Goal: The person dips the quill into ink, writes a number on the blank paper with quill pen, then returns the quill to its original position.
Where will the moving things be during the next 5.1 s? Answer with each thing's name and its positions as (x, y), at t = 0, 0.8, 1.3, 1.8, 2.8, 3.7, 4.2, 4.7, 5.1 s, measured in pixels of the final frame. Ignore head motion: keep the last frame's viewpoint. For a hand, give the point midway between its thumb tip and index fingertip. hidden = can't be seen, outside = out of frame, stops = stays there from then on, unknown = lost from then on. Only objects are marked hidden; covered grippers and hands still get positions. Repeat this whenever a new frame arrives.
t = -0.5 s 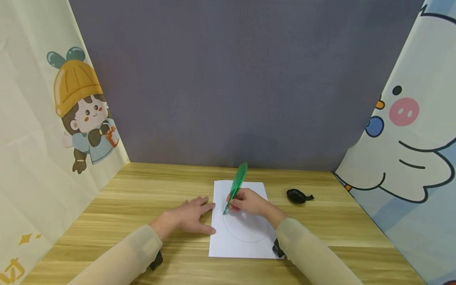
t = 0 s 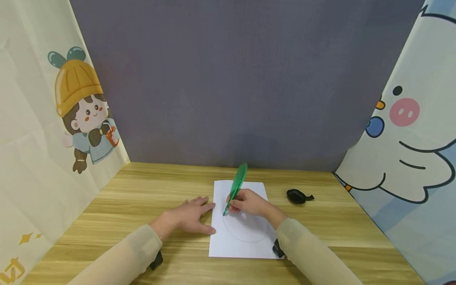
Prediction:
green feather quill pen: (237, 187) (262, 185) (279, 186) (294, 189) (326, 180) (317, 213) (318, 217) stops
right hand: (231, 205) (254, 200) (272, 201) (286, 203) (316, 190) (321, 204) (316, 208) (314, 210) (314, 211)

